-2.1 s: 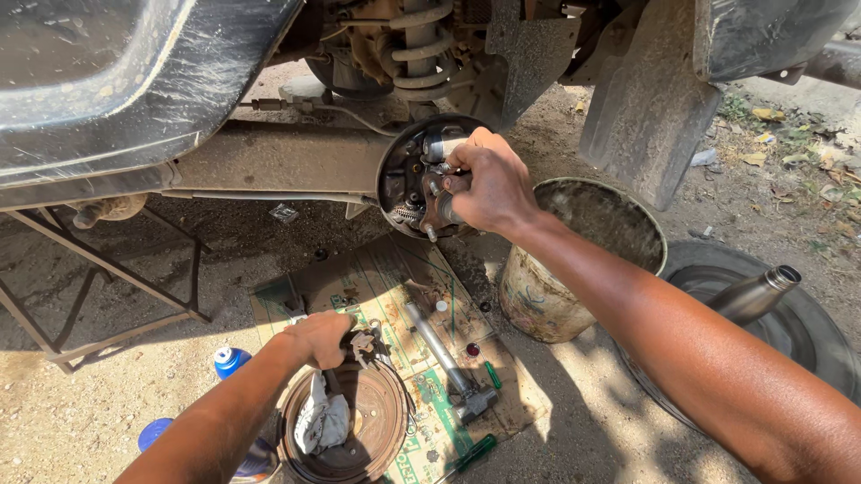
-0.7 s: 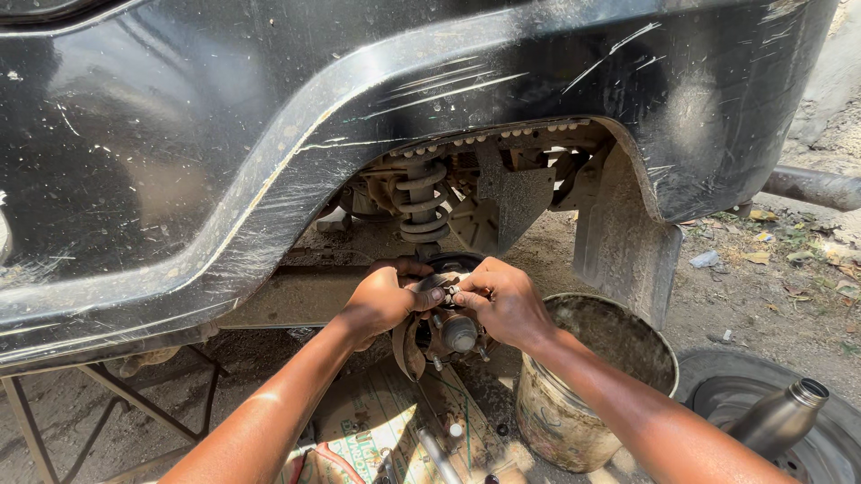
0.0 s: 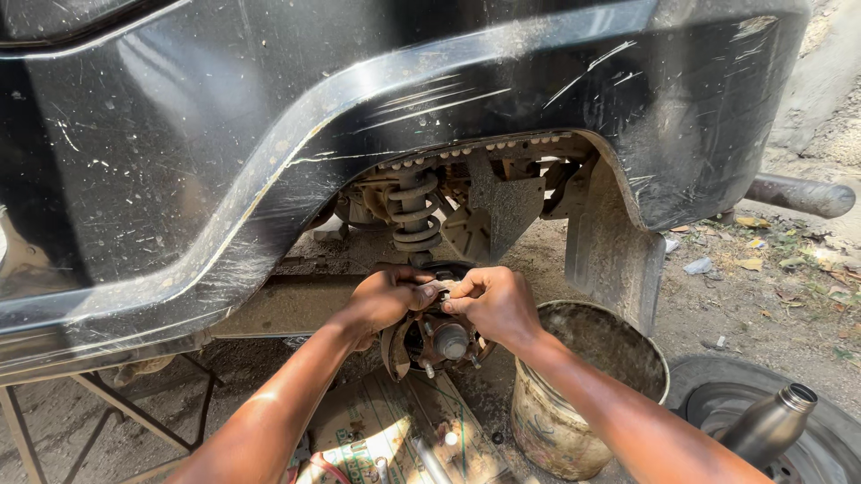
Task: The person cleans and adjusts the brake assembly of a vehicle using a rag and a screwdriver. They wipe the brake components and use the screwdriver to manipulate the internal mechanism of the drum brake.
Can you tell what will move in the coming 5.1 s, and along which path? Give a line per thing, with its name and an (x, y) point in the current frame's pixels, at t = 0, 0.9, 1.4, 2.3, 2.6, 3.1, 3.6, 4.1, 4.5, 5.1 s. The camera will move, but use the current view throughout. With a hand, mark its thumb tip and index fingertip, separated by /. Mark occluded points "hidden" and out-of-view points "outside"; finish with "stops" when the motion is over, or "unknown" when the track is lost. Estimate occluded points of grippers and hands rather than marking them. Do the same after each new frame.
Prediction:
curved metal brake shoe: (394, 339) (420, 291) (440, 275) (443, 275) (436, 274) (408, 320) (401, 299) (389, 311) stops
left hand: (435, 290)/(434, 284) (433, 294)/(416, 273) (445, 276)/(430, 265) (448, 279)/(433, 268) (453, 278)/(434, 273) (449, 270)/(427, 268) (407, 258)/(409, 287) (384, 303)/(376, 296) (383, 301)/(376, 294) (388, 311)/(377, 328)
right hand: (447, 304)/(455, 298) (495, 314)/(498, 302) (498, 317)/(501, 281) (480, 294)/(473, 287) (486, 295)/(473, 287) (494, 298)/(477, 286) (481, 294)/(479, 288) (475, 297)/(466, 292) (479, 299)/(470, 295) (467, 299)/(466, 290)

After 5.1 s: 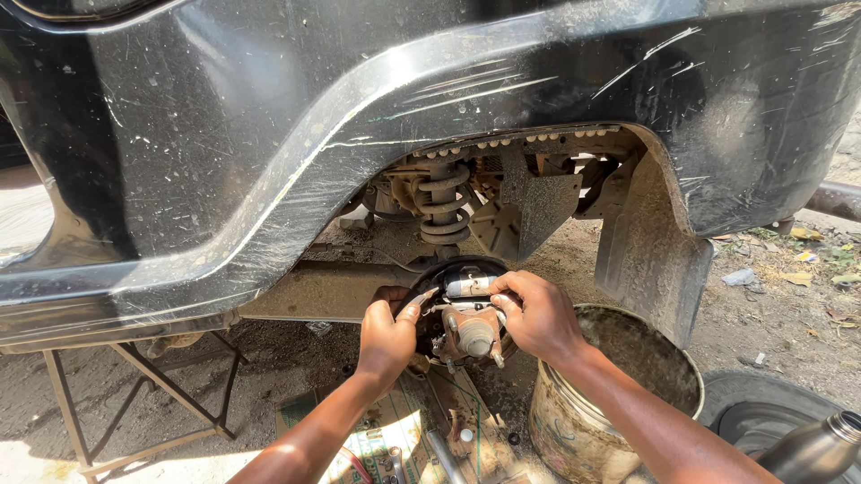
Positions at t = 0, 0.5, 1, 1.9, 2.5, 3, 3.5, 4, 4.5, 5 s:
curved metal brake shoe: (417, 307) (421, 307) (425, 310) (428, 302) (436, 313) (434, 311) (431, 310) (429, 307) (431, 302) (430, 316)
left hand: (413, 305)/(401, 321) (413, 303)/(405, 317) (420, 303)/(417, 304) (425, 303)/(416, 290) (423, 313)/(425, 296) (427, 312)/(426, 301) (419, 328)/(422, 297) (420, 320)/(421, 294) (425, 321)/(426, 289) (456, 322)/(439, 311)
right hand: (495, 298)/(495, 289) (503, 303)/(493, 295) (502, 304)/(492, 295) (502, 301)/(489, 298) (503, 304)/(484, 294) (499, 311)/(478, 290) (490, 304)/(479, 296) (488, 302)/(474, 291) (483, 304)/(465, 293) (481, 307)/(462, 292)

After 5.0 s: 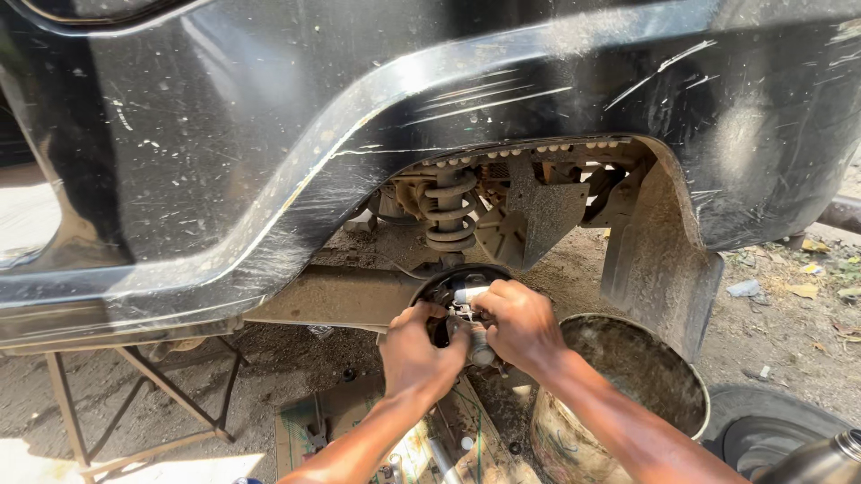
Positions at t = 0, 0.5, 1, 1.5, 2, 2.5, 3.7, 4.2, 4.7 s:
curved metal brake shoe: (437, 323) (439, 322) (441, 319) (433, 307) (435, 306) (458, 312) (451, 312) stops
left hand: (464, 329)/(446, 318) (469, 333)/(437, 308) (461, 335)/(445, 307) (477, 309)/(445, 316) (473, 319)/(458, 302) (474, 313)/(465, 301) (471, 320)/(459, 303) (473, 318)/(458, 299) (468, 317)/(451, 301)
right hand: (488, 315)/(470, 299) (482, 309)/(480, 305) (476, 315)/(474, 311) (494, 315)/(480, 313) (502, 312)/(485, 314) (520, 327)/(538, 332) (525, 345)/(542, 370) (522, 360)/(537, 369) (540, 338)/(564, 339)

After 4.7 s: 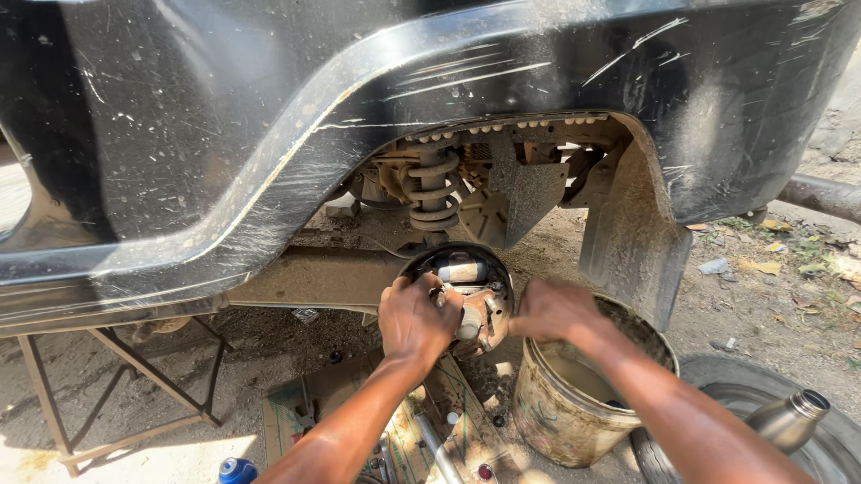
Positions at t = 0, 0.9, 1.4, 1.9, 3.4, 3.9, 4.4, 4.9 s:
curved metal brake shoe: (433, 292) (408, 298) (412, 300) (414, 301) (436, 287) (428, 288) stops
small green-handled screwdriver: outside outside outside outside outside outside (497, 465) (493, 443)
left hand: (450, 297)/(434, 282) (438, 304)/(407, 286) (438, 315)/(415, 294) (447, 313)/(424, 309) (449, 290)/(443, 276) (450, 287)/(438, 280) (445, 287)/(434, 281) (441, 293)/(433, 282)
right hand: (520, 317)/(543, 318) (471, 300)/(459, 282) (453, 296)/(455, 286) (448, 289)/(453, 292) (500, 320)/(507, 320) (517, 467)/(504, 452) outside/(500, 474) (507, 431)/(502, 425)

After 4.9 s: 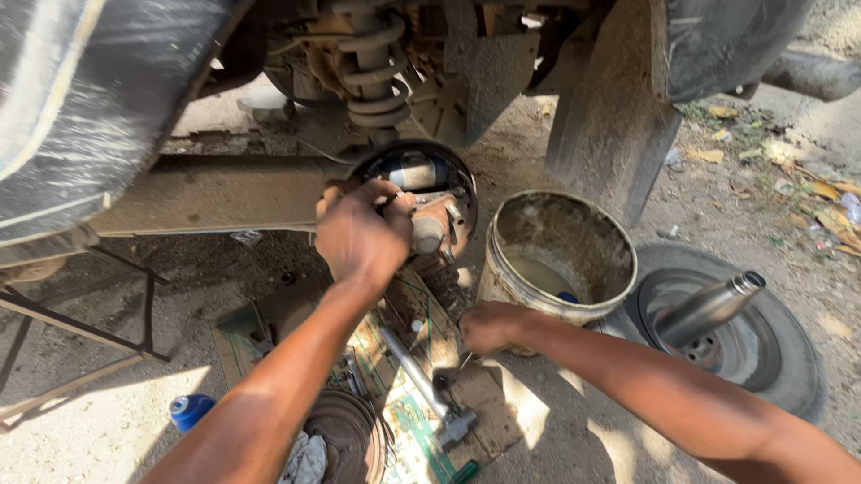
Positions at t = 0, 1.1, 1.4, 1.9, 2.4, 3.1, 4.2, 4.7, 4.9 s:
small green-handled screwdriver: (467, 359) (431, 158) (429, 152) (417, 148) (390, 174) (399, 191) (386, 179) (389, 191) (390, 191)
left hand: (402, 204)/(391, 192) (403, 215)/(396, 202) (402, 214)/(394, 199) (408, 211)/(392, 197) (395, 218)/(392, 188) (390, 222)/(394, 203) (400, 214)/(385, 192) (406, 213)/(366, 197) (403, 209)/(362, 201)
right hand: (479, 345)/(474, 339) (425, 183)/(440, 172) (427, 182)/(430, 169) (424, 177)/(423, 171) (409, 202)/(400, 171) (409, 206)/(391, 184) (398, 187)/(411, 182) (402, 186)/(425, 186) (406, 187)/(430, 187)

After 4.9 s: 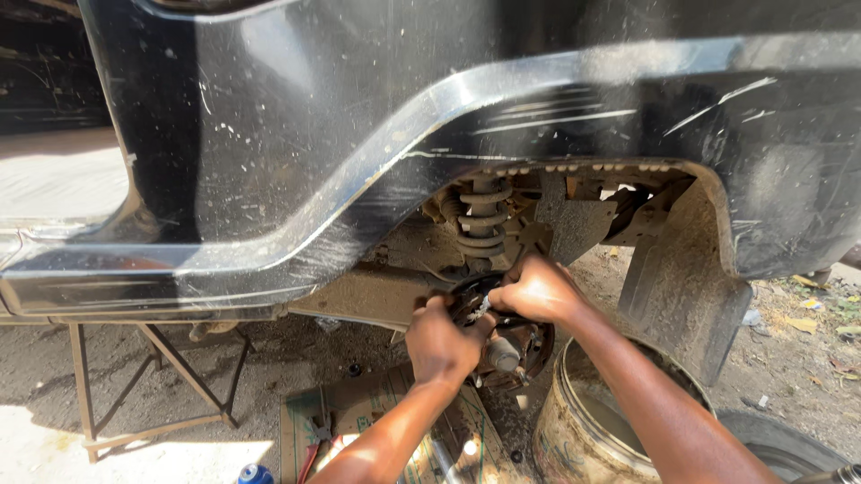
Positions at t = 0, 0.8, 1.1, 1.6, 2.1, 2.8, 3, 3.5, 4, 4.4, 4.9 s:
curved metal brake shoe: (461, 312) (464, 313) (457, 320) (463, 330) (461, 331) (462, 328) (459, 320) hidden hidden hidden hidden
small green-handled screwdriver: (486, 305) hidden hidden hidden (487, 315) (484, 318) (483, 319) (480, 321) (487, 321) (489, 319) (493, 317)
left hand: (491, 320)/(456, 306) (491, 321)/(457, 308) (458, 324)/(449, 307) (453, 324)/(454, 311) (451, 322)/(451, 312) (459, 324)/(449, 307) (470, 322)/(451, 301) (504, 337)/(456, 317) (507, 332)/(459, 319) (509, 330)/(492, 305) (523, 326)/(491, 310)
right hand: (494, 300)/(513, 302) (495, 305)/(504, 327) (494, 307)/(505, 333) (486, 317)/(493, 324) (483, 337)/(486, 303) (468, 284)/(479, 292) (474, 258)/(459, 298) (494, 235)/(460, 274) (513, 238)/(458, 271) (553, 238)/(473, 271) (563, 248)/(469, 278)

